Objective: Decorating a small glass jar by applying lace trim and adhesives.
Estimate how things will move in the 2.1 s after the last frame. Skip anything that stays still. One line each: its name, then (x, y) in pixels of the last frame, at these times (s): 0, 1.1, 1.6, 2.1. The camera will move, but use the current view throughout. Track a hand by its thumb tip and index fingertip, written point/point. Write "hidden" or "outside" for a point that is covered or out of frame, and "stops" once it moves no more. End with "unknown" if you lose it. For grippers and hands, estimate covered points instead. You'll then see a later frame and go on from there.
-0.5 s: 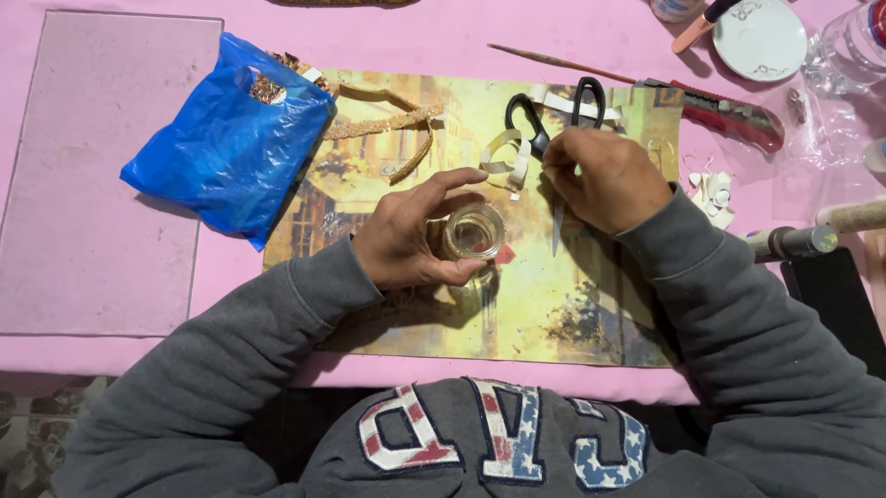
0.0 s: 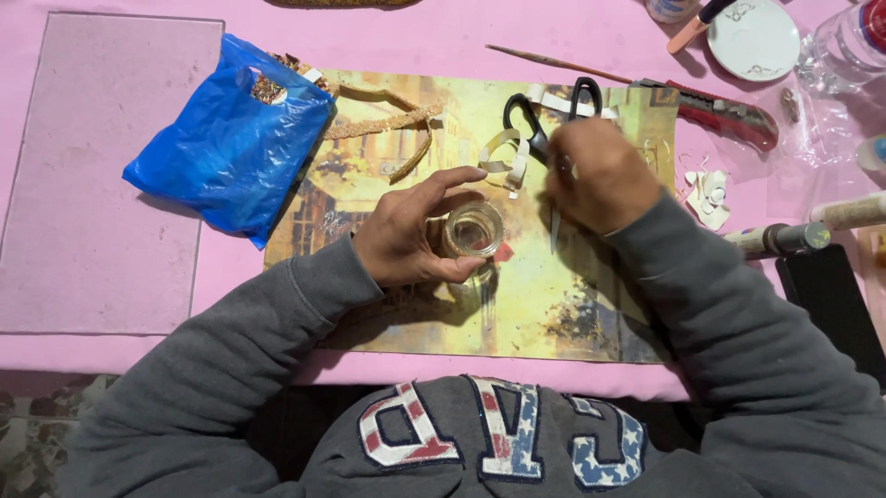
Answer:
small glass jar: (473, 232) (458, 186) (361, 138) (378, 143)
gold glitter trim strip: (413, 155) hidden (424, 173) (467, 161)
left hand: (480, 258)/(482, 174) (462, 197)/(442, 101) (366, 138)/(311, 45) (382, 144)/(336, 49)
right hand: (550, 156)/(546, 153) (666, 143)/(668, 130) (443, 166)/(410, 131) (499, 152)/(511, 167)

